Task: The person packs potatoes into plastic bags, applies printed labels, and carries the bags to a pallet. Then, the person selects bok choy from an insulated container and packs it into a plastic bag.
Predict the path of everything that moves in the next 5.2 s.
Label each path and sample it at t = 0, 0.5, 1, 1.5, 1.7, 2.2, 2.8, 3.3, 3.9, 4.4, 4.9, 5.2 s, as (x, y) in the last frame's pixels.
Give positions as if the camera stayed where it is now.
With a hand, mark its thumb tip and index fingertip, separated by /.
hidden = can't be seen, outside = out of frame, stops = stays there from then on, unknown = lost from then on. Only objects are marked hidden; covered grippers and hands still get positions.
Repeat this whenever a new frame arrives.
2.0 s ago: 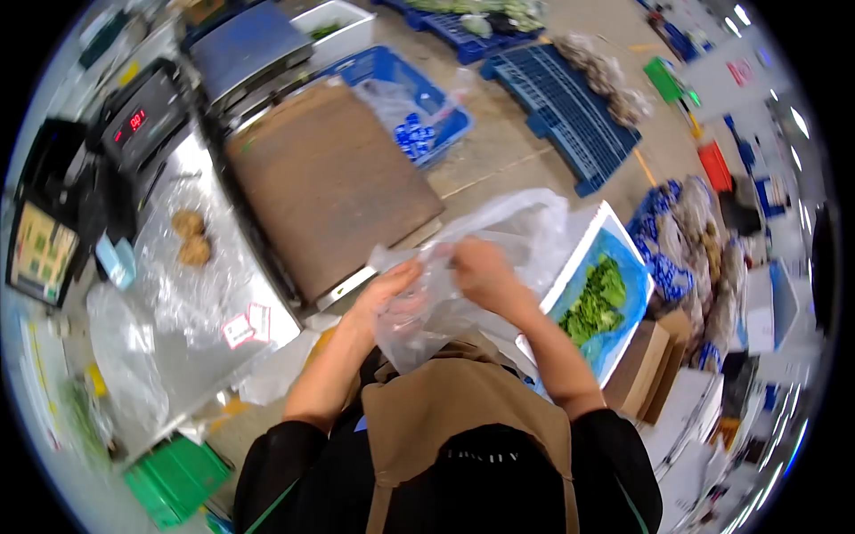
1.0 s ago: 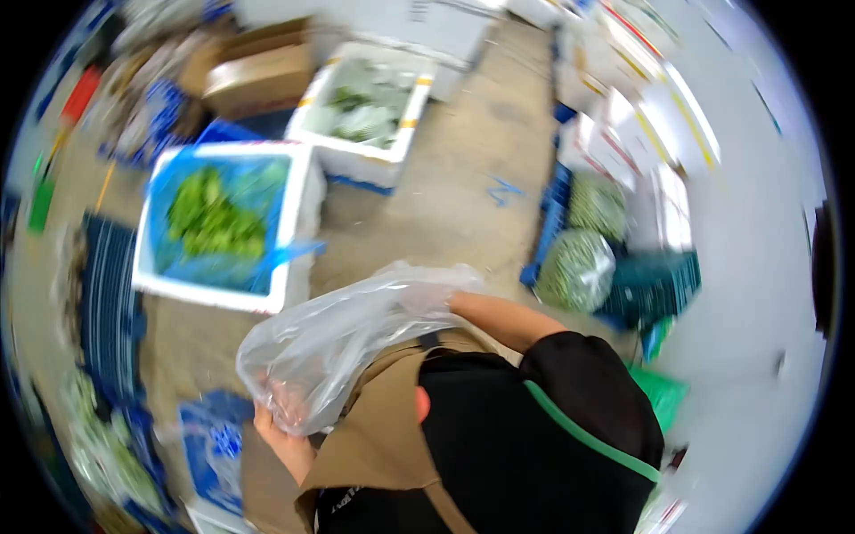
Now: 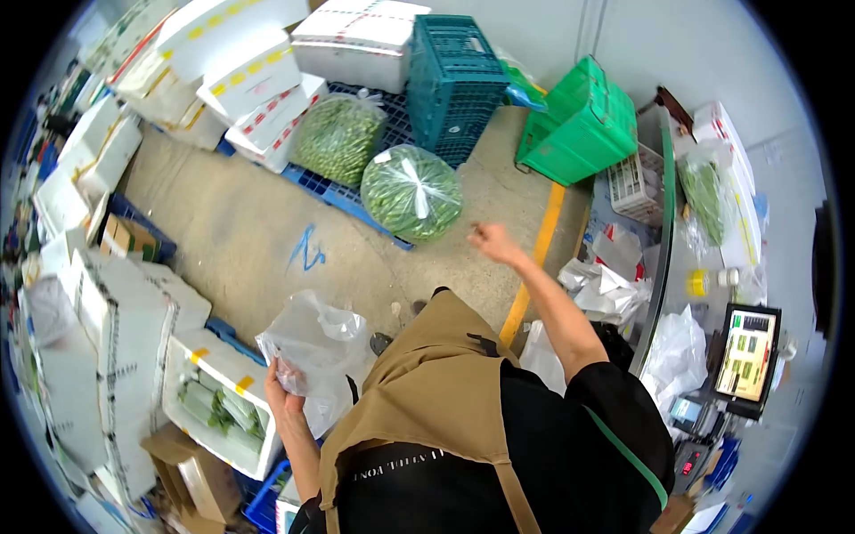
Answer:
clear plastic bag: (315, 354) (355, 249) (424, 189) (423, 129) (420, 103) (415, 78) (400, 50) (376, 46) (368, 41) (389, 59) (395, 88) (392, 88)
teal plastic crate: (454, 87) (451, 82) (459, 87) (553, 155) (543, 159) (543, 128) hidden hidden hidden hidden hidden hidden
white foam box lid: (361, 23) (361, 23) (361, 23) (361, 23) (361, 23) (361, 23) (364, 24) outside outside stops
green printed plastic sack: (521, 87) (521, 87) (521, 87) (521, 87) (521, 87) (521, 87) (521, 87) (521, 87) (521, 87) (521, 87) (474, 67) (484, 83)
left hand: (274, 358)/(278, 360) (347, 241)/(356, 240) (419, 158)/(424, 152) (413, 70)/(418, 71) (411, 43)/(419, 47) (393, 25)/(401, 27) (399, 12)/(405, 15) (361, 11)/(367, 13) (358, 13)/(359, 20) (379, 32)/(380, 40) (394, 64)/(395, 71) (395, 63)/(396, 69)
right hand: (469, 238)/(471, 225) (506, 63)/(515, 67) (512, 58)/(510, 62) (594, 127)/(593, 138) (580, 130)/(583, 143) (559, 78)/(561, 80) (399, 43)/(394, 45) outside (380, 48)/(379, 51) (384, 36)/(378, 40) (452, 39)/(450, 34) (482, 54)/(481, 53)

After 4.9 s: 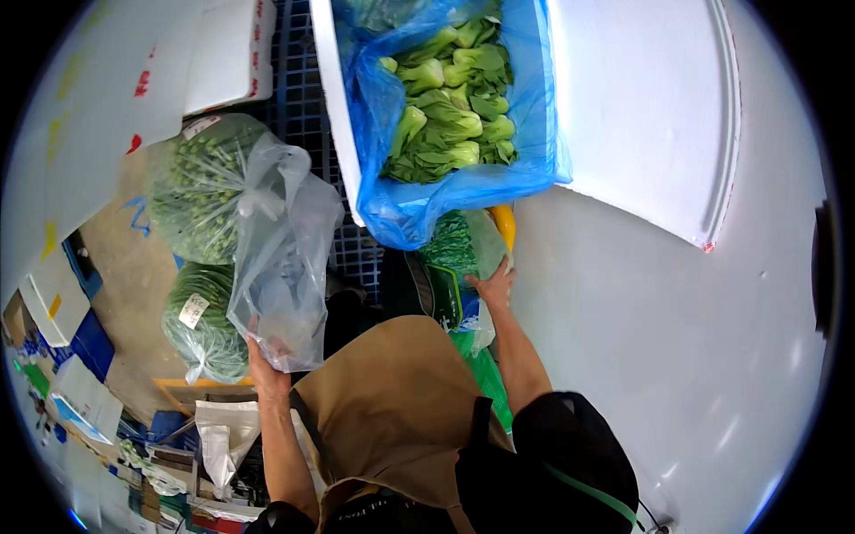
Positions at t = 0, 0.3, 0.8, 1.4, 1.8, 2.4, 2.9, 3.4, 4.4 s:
clear plastic bag: (285, 260) (288, 247) (298, 234) (274, 247) stops
green printed plastic sack: (465, 274) (458, 275) (502, 304) (505, 264) (505, 264) (505, 264) (505, 264) (505, 264) hidden
bunch of bok choy: (434, 124) (434, 124) (434, 124) (434, 124) (441, 123) (426, 113) (434, 134) (478, 125) (301, 183)
left hand: (248, 334)/(256, 318) (265, 317)/(272, 302) (272, 303)/(284, 288) (285, 287)/(269, 268) (410, 134)/(393, 110) (407, 126)/(391, 104) (424, 133)/(415, 105) (432, 90)/(418, 77) (331, 226)/(258, 215)
right hand: (478, 274)/(496, 259) (480, 302)/(482, 297) (562, 303)/(558, 301) (488, 142)/(486, 120) (474, 135)/(466, 107) (456, 110)/(465, 87) (460, 133)/(444, 86) (511, 135)/(495, 89) (334, 160)/(305, 136)

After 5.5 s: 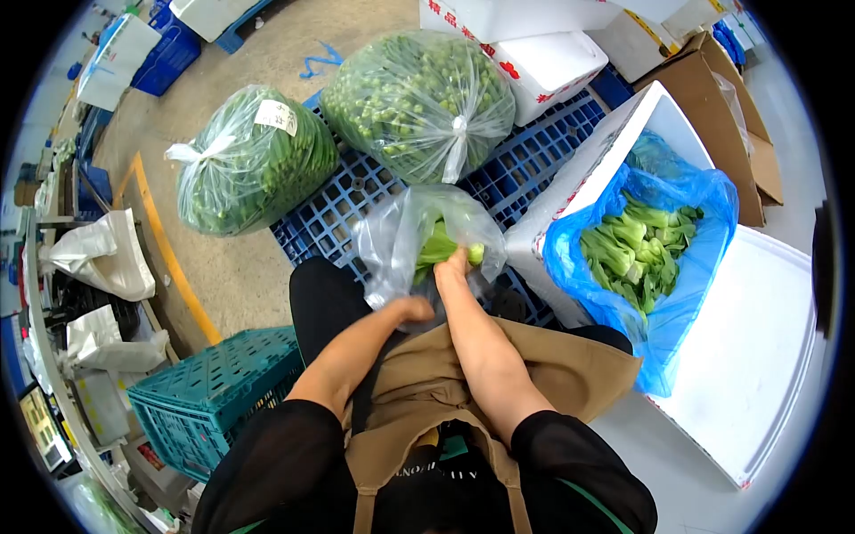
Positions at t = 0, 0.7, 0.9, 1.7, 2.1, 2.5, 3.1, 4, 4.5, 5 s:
clear plastic bag: (421, 251) (445, 248) (467, 246) (512, 239) (512, 239) (447, 242) (416, 245) (381, 255) (378, 238) (378, 238)
bunch of bok choy: (445, 248) (461, 237) (456, 240) (466, 256) (466, 256) (466, 256) hidden hidden hidden hidden
bunch of bok choy: (625, 243) (625, 243) (625, 243) (625, 243) (622, 244) (680, 230) (432, 243) hidden hidden hidden
left hand: (428, 319)/(425, 317) (504, 182)/(505, 176) (478, 158)/(487, 155) (627, 211)/(629, 201) (508, 220)/(503, 198) (439, 283)/(421, 272) (394, 284)/(388, 289) (296, 245)/(302, 244) (424, 202)/(414, 179) (610, 293)/(612, 302)
right hand: (464, 233)/(463, 237) (449, 241)/(465, 239) (465, 253)/(475, 263) (615, 270)/(622, 235) (610, 264)/(623, 246) (687, 266)/(698, 242) (426, 235)/(428, 243) (455, 257)/(443, 235) (605, 296)/(607, 278) (605, 314)/(619, 292)

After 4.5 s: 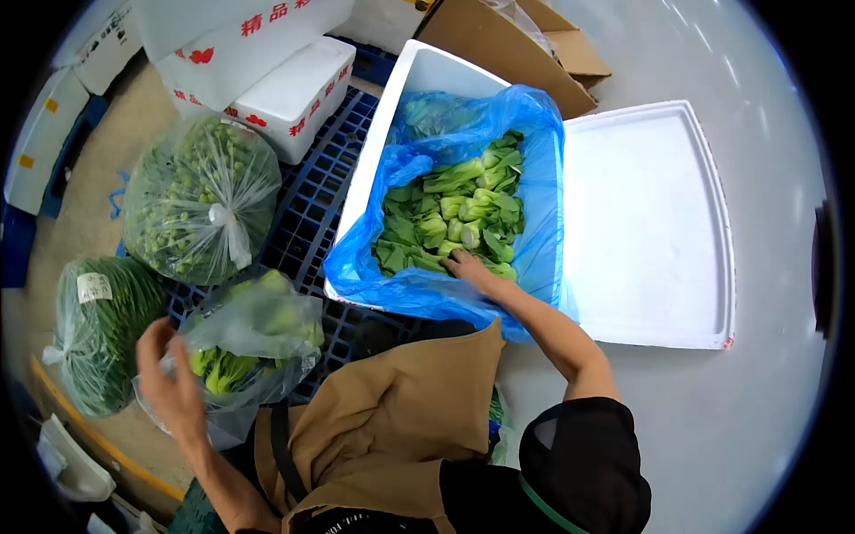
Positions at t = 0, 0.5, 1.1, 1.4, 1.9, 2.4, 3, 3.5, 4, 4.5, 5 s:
clear plastic bag: (238, 354) (238, 354) (238, 354) (238, 354) (238, 354) (238, 354) (238, 354) (199, 372) (207, 359) (220, 353) (225, 346)
bunch of bok choy: (434, 259) (434, 259) (462, 277) (470, 237) (422, 191) (370, 215) (204, 388) (195, 375) (197, 349) stops
left hand: (178, 340)/(164, 322) (427, 290)/(440, 294) (448, 273)/(469, 256) (465, 252)/(468, 224) (427, 213)/(425, 190) (313, 240)/(319, 196) (165, 409)/(130, 414) (126, 414)/(125, 405) (134, 404)/(132, 395) (125, 394)/(122, 384) (126, 379)/(122, 371)
right hand: (449, 278)/(443, 259) (457, 296)/(460, 266) (508, 277)/(505, 259) (504, 274)/(498, 262) (507, 263)/(501, 225) (424, 206)/(385, 180) (200, 403)/(171, 367) (195, 372)/(164, 357) (208, 388)/(179, 368) (331, 209)/(308, 187) (481, 250)/(461, 225)

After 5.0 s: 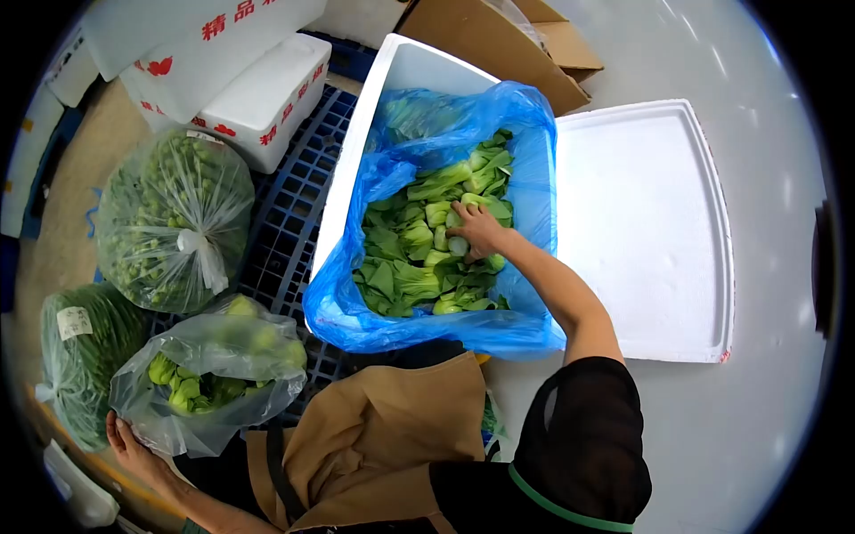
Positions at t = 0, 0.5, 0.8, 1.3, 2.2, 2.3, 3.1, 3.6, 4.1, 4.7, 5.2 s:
clear plastic bag: (210, 376) (187, 392) (192, 393) (189, 401) (189, 401) (189, 401) (211, 385) (222, 373) (222, 355) (231, 356) (228, 365)
bunch of bok choy: (461, 234) (461, 228) (466, 230) (459, 235) (358, 268) (335, 314) (234, 370) (251, 368) (242, 343) stops
left hand: (116, 421)/(111, 412) (223, 387)/(207, 372) (269, 401)/(233, 389) (298, 368)/(285, 350) (251, 332)/(243, 306) (280, 324)/(272, 273) (245, 450)/(237, 445) (258, 370)/(226, 335) (242, 365)/(241, 335) (241, 382)/(231, 364) (227, 391)/(216, 365)
right hand: (470, 261)/(448, 235) (473, 268)/(452, 230) (469, 250)/(464, 222) (471, 262)/(458, 226) (387, 295)/(365, 215) (373, 353)/(330, 261) (227, 350)/(243, 340) (261, 354)/(265, 340) (271, 377)/(252, 362) (454, 243)/(456, 218) (457, 251)/(455, 221)

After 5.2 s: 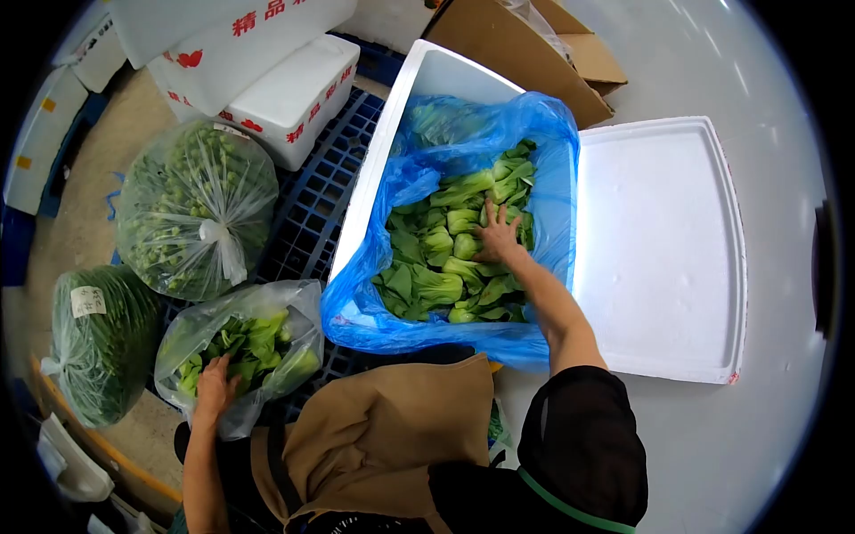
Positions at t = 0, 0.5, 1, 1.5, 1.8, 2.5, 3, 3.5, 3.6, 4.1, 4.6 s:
clear plastic bag: (240, 355) (235, 359) (227, 371) (234, 357) (233, 358) (209, 369) (227, 360) stops
bunch of bok choy: (481, 230) (488, 230) (485, 225) (475, 192) (275, 396) (225, 344) (231, 338) stops
bunch of bok choy: hidden hidden hidden hidden hidden hidden (460, 235) (460, 235) (470, 225) (492, 198) (458, 182)
left hand: (237, 381)/(228, 355) (225, 395)/(216, 378) (251, 445)/(242, 424) (229, 347)/(223, 355) (233, 345)/(227, 345) (151, 346)/(149, 343) (176, 377)/(177, 355) (200, 374)/(205, 356) (212, 366)/(218, 348) (215, 364)/(220, 345) (268, 422)/(247, 408)
right hand: (475, 258)/(476, 228) (474, 258)/(482, 233) (480, 255)/(489, 224) (466, 228)/(477, 192) (310, 427)/(269, 397) (234, 369)/(215, 351) (331, 258)/(321, 249) (471, 239)/(470, 211) (462, 240)/(468, 209) (489, 195)/(496, 190) (460, 156)/(456, 155)

